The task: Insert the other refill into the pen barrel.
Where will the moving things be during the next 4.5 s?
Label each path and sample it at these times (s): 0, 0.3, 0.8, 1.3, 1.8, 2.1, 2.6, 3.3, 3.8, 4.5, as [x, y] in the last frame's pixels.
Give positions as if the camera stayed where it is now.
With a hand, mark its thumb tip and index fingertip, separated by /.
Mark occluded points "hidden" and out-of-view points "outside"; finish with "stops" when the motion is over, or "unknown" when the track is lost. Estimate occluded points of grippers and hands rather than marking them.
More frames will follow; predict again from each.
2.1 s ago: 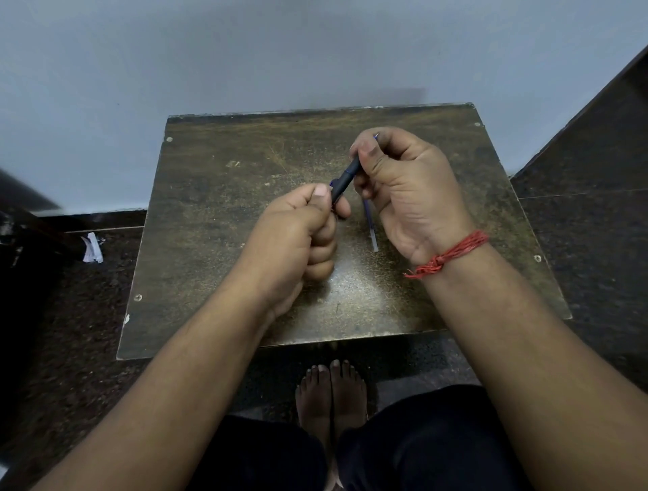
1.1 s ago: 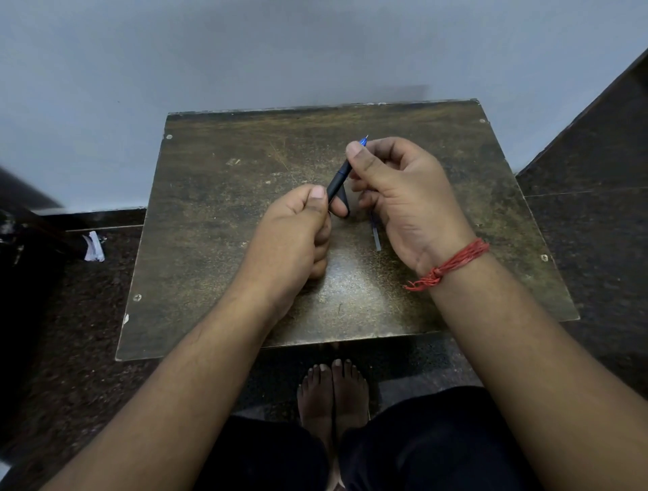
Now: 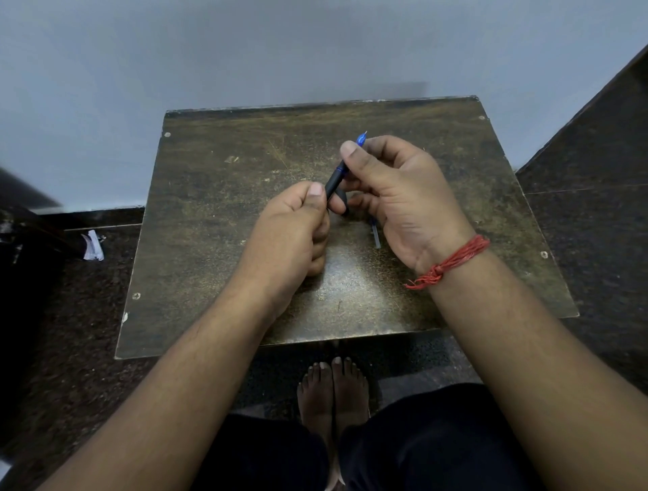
black pen barrel: [329, 189] [330, 188] [330, 188] [330, 186] [331, 187] [332, 187] [334, 188] [340, 189] [329, 179] [315, 170]
black pen grip with blue tip: [350, 156] [351, 154] [351, 153] [351, 151] [353, 151] [355, 153] [362, 152] [408, 121] [435, 132] [390, 178]
blue ink refill: hidden hidden hidden hidden hidden hidden hidden [365, 162] [348, 152] [329, 141]
left hand: [317, 184]/[339, 210] [317, 186]/[339, 209] [316, 184]/[338, 209] [317, 184]/[339, 209] [319, 184]/[340, 210] [320, 186]/[342, 211] [320, 186]/[342, 212] [325, 188]/[348, 215] [316, 181]/[343, 205] [304, 174]/[331, 196]
right hand: [343, 151]/[351, 159] [355, 157]/[343, 146] [355, 160]/[344, 144] [358, 153]/[353, 141] [361, 157]/[351, 140] [359, 158]/[351, 148] [362, 154]/[357, 146] [405, 126]/[406, 112] [438, 121]/[435, 117] [389, 176]/[397, 168]

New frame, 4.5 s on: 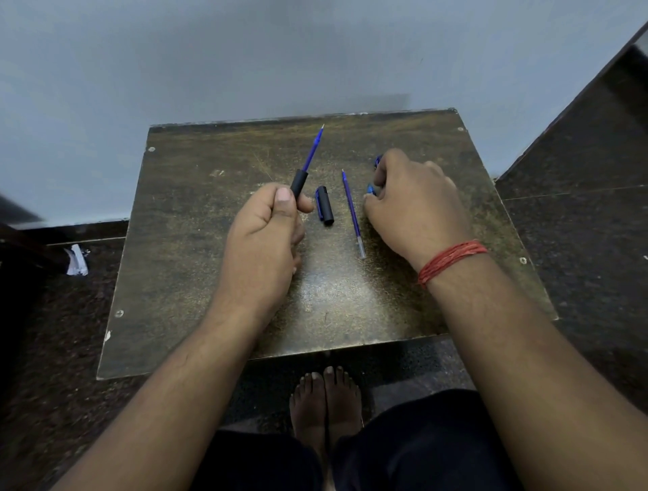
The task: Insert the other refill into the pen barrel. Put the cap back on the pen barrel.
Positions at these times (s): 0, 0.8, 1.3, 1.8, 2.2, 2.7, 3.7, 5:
black pen barrel: [298, 184] [306, 188] [315, 194] [321, 200] [318, 196] [314, 196] [306, 190] [305, 192]
blue ink refill: [310, 157] [319, 163] [334, 160] [397, 145] [445, 155] [426, 174] [433, 197] [433, 197]
blue ink refill: [353, 214] [353, 214] [353, 214] [353, 214] [353, 214] [353, 214] [347, 209] [377, 154]
left hand: [287, 188]/[314, 209] [295, 190]/[322, 214] [302, 195]/[324, 220] [307, 201]/[328, 226] [305, 198]/[326, 222] [301, 197]/[322, 221] [294, 192]/[318, 215] [292, 194]/[316, 217]
right hand: [372, 188]/[379, 179] [339, 151]/[337, 168] [326, 170]/[328, 179] [419, 123]/[421, 130] [450, 156]/[450, 167] [435, 175]/[433, 179] [349, 224]/[371, 227] [337, 175]/[342, 167]

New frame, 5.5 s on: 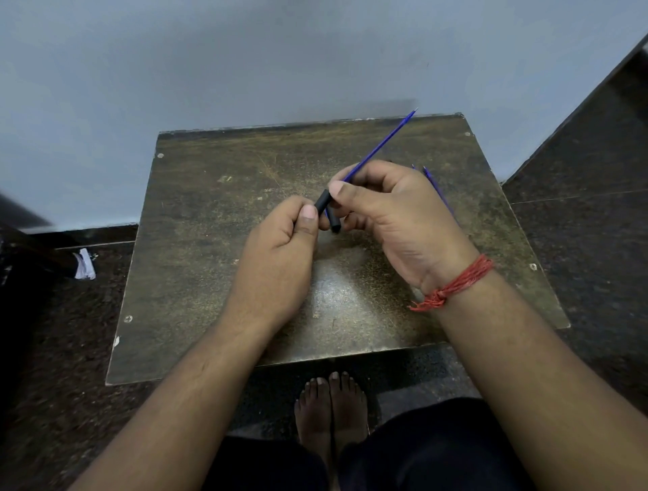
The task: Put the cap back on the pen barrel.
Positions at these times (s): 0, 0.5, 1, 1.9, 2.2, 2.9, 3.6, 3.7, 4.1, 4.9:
black pen barrel: [322, 202] [321, 199] [323, 200] [315, 196] [312, 196] [310, 197] [326, 206] [325, 206] stops
black pen grip with blue tip: hidden hidden hidden hidden [370, 203] [376, 152] [372, 149] [371, 150] [341, 172] [346, 172]
blue ink refill: [370, 156] [349, 144] [344, 162] [331, 172] [327, 171] [325, 171] [345, 183] [343, 184] hidden hidden
right hand: [333, 190]/[331, 187] [332, 180]/[330, 186] [333, 175]/[331, 191] [373, 190]/[386, 182] [378, 196]/[381, 182] [379, 156]/[381, 146] [373, 148]/[367, 132] [374, 151]/[368, 135] [342, 177]/[334, 167] [326, 168]/[345, 182]

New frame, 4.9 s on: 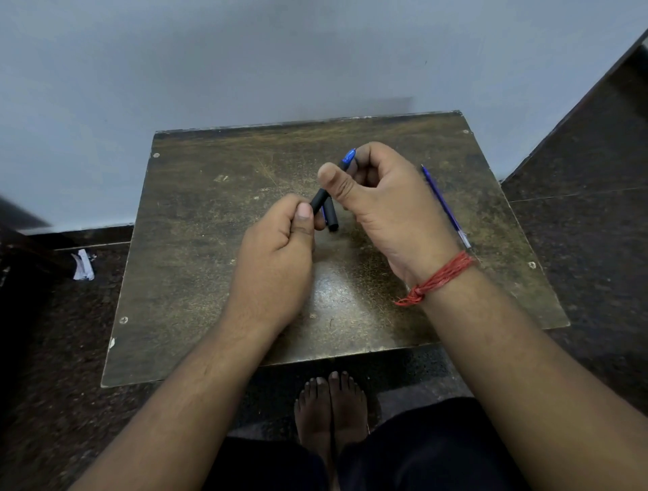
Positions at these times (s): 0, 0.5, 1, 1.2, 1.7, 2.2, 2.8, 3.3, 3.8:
right hand: [322, 167]/[342, 181] [317, 171]/[337, 182] [326, 167]/[342, 181] [336, 163]/[333, 165] [338, 165]/[338, 164] [332, 169]/[339, 164] [339, 165]/[340, 160] [335, 168]/[329, 164] [335, 174]/[342, 166]

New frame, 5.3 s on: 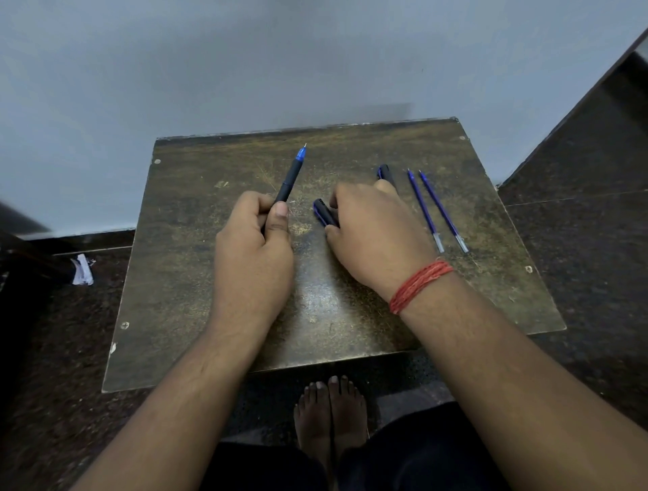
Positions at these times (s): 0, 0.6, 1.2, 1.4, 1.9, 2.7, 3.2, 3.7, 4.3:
black pen barrel: [277, 205] [304, 209] [320, 211] [313, 212] [311, 214] [374, 203] [374, 239] [350, 222] [289, 231]
black pen grip with blue tip: [296, 167] [324, 179] [339, 187] hidden hidden hidden hidden hidden hidden
black pen cap with blue clip: [325, 214] [376, 162] [357, 167] [338, 175] [331, 180] [365, 178] [358, 190] [340, 193] [282, 200]
black capped pen: [385, 175] [385, 175] [385, 175] [385, 175] [385, 175] [385, 175] [385, 175] [355, 195] [299, 210]
left hand: [279, 202]/[289, 221] [301, 212]/[308, 229] [313, 219]/[317, 235] [309, 218]/[315, 233] [306, 221]/[308, 236] [315, 213]/[285, 177] [324, 220]/[286, 172] [302, 210]/[262, 165] [276, 207]/[237, 164]
right hand: [326, 214]/[334, 202] [361, 164]/[370, 153] [351, 173]/[350, 145] [332, 182]/[339, 165] [323, 188]/[338, 160] [361, 189]/[377, 183] [372, 187]/[393, 180] [353, 225]/[361, 201] [287, 223]/[306, 200]

